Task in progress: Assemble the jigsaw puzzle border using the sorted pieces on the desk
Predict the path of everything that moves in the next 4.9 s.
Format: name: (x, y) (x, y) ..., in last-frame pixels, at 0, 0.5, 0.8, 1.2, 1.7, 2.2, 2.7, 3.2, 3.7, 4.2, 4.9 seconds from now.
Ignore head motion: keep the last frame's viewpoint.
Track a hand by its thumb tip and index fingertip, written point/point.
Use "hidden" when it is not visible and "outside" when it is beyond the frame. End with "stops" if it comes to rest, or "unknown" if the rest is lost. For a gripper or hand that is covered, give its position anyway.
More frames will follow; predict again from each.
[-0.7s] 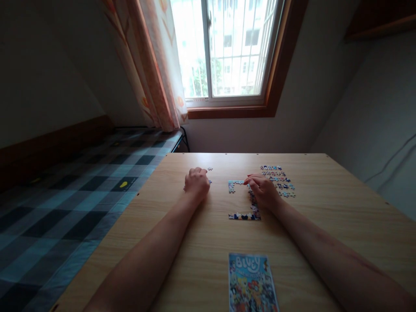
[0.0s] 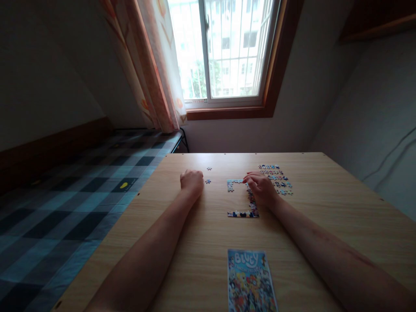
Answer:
small light blue jigsaw piece: hidden hidden hidden hidden (228, 200) (228, 199) (229, 198) (229, 199) (230, 191) stops
left hand: (200, 179)/(200, 180) (202, 181)/(199, 181) (209, 193)/(204, 191) (228, 200)/(227, 196) (222, 194)/(225, 194) (223, 200)/(228, 196) (224, 195)/(230, 196) (227, 200)/(228, 199) (226, 193)/(231, 192) (228, 192)/(232, 193) (225, 189)/(226, 190)
right hand: (248, 178)/(244, 185) (248, 178)/(243, 184) (246, 181)/(243, 186) (247, 181)/(245, 185) (246, 182)/(244, 186) (243, 189)/(237, 189) (243, 189)/(237, 189) (242, 192)/(234, 191) (240, 192)/(232, 192) (240, 193)/(231, 192) (243, 191)/(235, 191)

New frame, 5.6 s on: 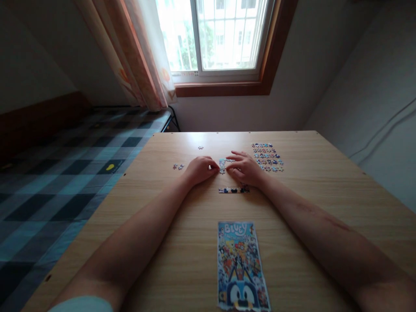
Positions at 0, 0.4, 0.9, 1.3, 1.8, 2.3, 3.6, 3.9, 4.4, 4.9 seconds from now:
small multicolored jigsaw piece: (176, 166) (176, 166) (176, 166) (176, 166) (176, 166) hidden (223, 163) (224, 165) (221, 173) (222, 173)
left hand: (218, 169)/(218, 170) (218, 168)/(220, 169) (216, 169)/(217, 169) (216, 167)/(217, 168) (169, 164)/(175, 159) (170, 171)/(174, 166) (224, 166)/(222, 165) (225, 168)/(223, 167) (218, 165)/(218, 157) (219, 168)/(220, 159)

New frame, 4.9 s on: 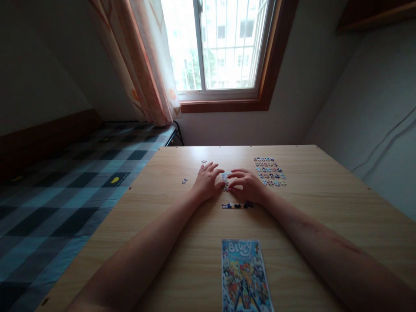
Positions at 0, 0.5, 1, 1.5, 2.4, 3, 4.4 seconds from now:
left hand: (224, 183)/(224, 173) (223, 183)/(223, 174) (225, 185)/(225, 174) (224, 184)/(224, 174) (227, 185)/(226, 175) (220, 170)/(222, 172) (173, 159)/(178, 166)
right hand: (230, 189)/(230, 190) (230, 189)/(226, 190) (230, 189)/(226, 190) (232, 186)/(230, 188) (233, 188)/(231, 190) (236, 183)/(233, 185) (237, 178)/(234, 180)

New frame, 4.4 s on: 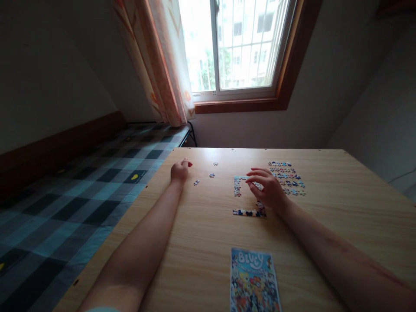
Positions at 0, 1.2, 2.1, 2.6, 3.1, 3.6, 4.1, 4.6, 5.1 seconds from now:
small blue patterned jigsaw piece: (216, 164) (215, 161) (237, 184) (236, 189) (236, 190) (236, 193) (238, 194) stops
left hand: (186, 159)/(191, 166) (216, 164)/(216, 161) (234, 186)/(233, 184) (236, 189)/(234, 185) (235, 190)/(233, 187) (234, 191)/(234, 188) (229, 196)/(235, 190) (233, 195)/(237, 193) (233, 196)/(237, 194)
right hand: (250, 183)/(247, 184) (251, 180)/(248, 181) (244, 188)/(239, 183) (239, 192)/(235, 187) (240, 193)/(236, 190) (240, 194)/(238, 191) (242, 198)/(241, 198) (241, 199)/(238, 198) (240, 199)/(237, 197)

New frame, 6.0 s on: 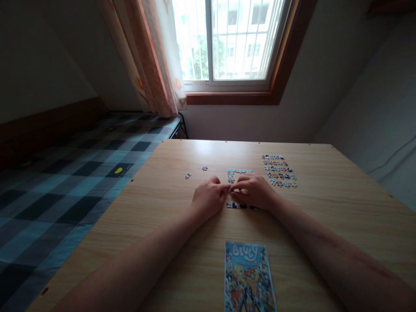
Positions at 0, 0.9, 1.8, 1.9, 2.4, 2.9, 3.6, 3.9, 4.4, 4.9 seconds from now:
left hand: (227, 190)/(231, 188) (227, 190)/(232, 188) (223, 190)/(225, 189) (223, 189)/(225, 190) (225, 190)/(225, 191) (226, 189)/(225, 189) (223, 189)/(223, 188) (223, 190)/(223, 189) (208, 177)/(208, 178) (188, 176)/(191, 175)
right hand: (233, 193)/(231, 192) (235, 191)/(231, 192) (237, 191)/(237, 195) (237, 191)/(237, 195) (240, 188)/(238, 189) (241, 184)/(246, 192) (245, 183)/(257, 195) (243, 180)/(257, 193) stops

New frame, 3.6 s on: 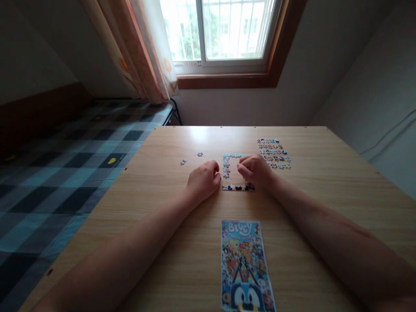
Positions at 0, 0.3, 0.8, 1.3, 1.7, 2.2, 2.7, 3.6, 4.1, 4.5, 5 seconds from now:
small multicolored jigsaw piece: (183, 162) (183, 162) (182, 162) (182, 161) (183, 165) (222, 167) (223, 168) (224, 170) (228, 171) (227, 178) (226, 180)
left hand: (218, 174)/(217, 173) (217, 174)/(217, 174) (201, 162)/(202, 163) (181, 163)/(185, 162) (183, 165)/(184, 165) (220, 166)/(219, 166) (222, 169)/(220, 168) (221, 170)/(220, 169) (214, 168)/(217, 166) (214, 175)/(222, 176) (215, 176)/(224, 177)
right hand: (239, 166)/(251, 177) (237, 163)/(250, 175) (239, 161)/(248, 174) (239, 160)/(248, 174) (238, 161)/(247, 174) (229, 170)/(226, 164) (225, 173)/(225, 169) (228, 171)/(227, 172) (230, 171)/(229, 173) (232, 178)/(231, 181) (231, 180)/(230, 182)

